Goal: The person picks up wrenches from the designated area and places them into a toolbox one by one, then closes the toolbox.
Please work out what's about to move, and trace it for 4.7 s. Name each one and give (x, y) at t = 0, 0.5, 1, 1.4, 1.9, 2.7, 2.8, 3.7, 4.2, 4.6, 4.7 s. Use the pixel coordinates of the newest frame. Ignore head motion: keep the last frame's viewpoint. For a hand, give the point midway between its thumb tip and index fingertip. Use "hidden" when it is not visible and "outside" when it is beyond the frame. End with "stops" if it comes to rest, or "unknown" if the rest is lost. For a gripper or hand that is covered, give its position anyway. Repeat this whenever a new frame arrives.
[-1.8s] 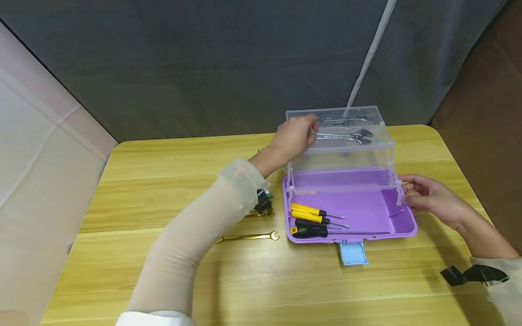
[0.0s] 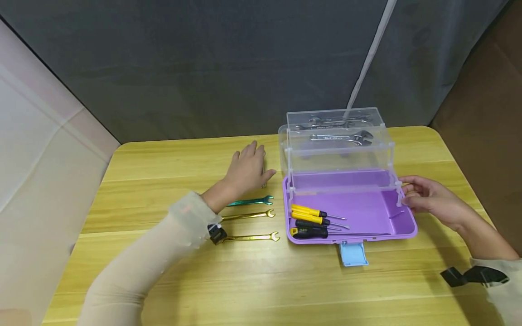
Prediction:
small silver wrench: hidden (262, 168) (254, 166) (253, 166) (249, 164) (246, 155) (246, 155) (246, 141) (265, 131) (284, 126) (290, 126)
left hand: (257, 159) (254, 169) (237, 175) (236, 175) (232, 169) (234, 155) (234, 155) (231, 142) (247, 132) (269, 127) (273, 127)

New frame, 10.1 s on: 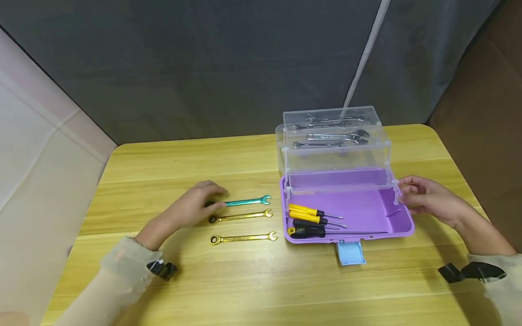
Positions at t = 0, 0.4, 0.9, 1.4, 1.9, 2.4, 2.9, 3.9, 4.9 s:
green ratchet wrench: (238, 202) (238, 202) (238, 201) (237, 197) (234, 193) (234, 189) (231, 179) (259, 166) (310, 163)
left hand: (217, 198) (215, 206) (213, 203) (215, 199) (215, 195) (215, 191) (210, 182) (237, 168) (290, 163)

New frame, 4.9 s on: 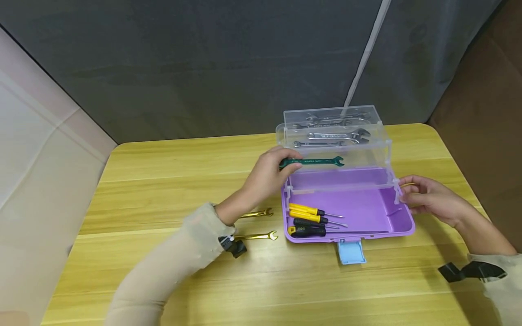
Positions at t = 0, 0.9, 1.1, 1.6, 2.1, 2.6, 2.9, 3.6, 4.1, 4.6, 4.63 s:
green ratchet wrench: (311, 162) (321, 165) (321, 166) (324, 162) (330, 159) (334, 157) stops
left hand: (290, 162) (302, 164) (302, 165) (296, 165) (299, 164) (300, 166) (298, 169) (293, 165) (286, 161) (264, 174) (263, 175)

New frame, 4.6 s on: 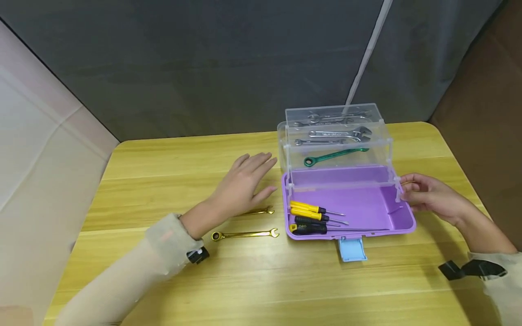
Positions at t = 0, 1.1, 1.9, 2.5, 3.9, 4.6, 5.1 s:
gold ratchet wrench: (246, 213) (246, 213) (243, 212) (244, 209) (241, 193) (253, 175) (281, 165)
left hand: (264, 173) (220, 208) (214, 215) (216, 209) (219, 194) (230, 176) (257, 166)

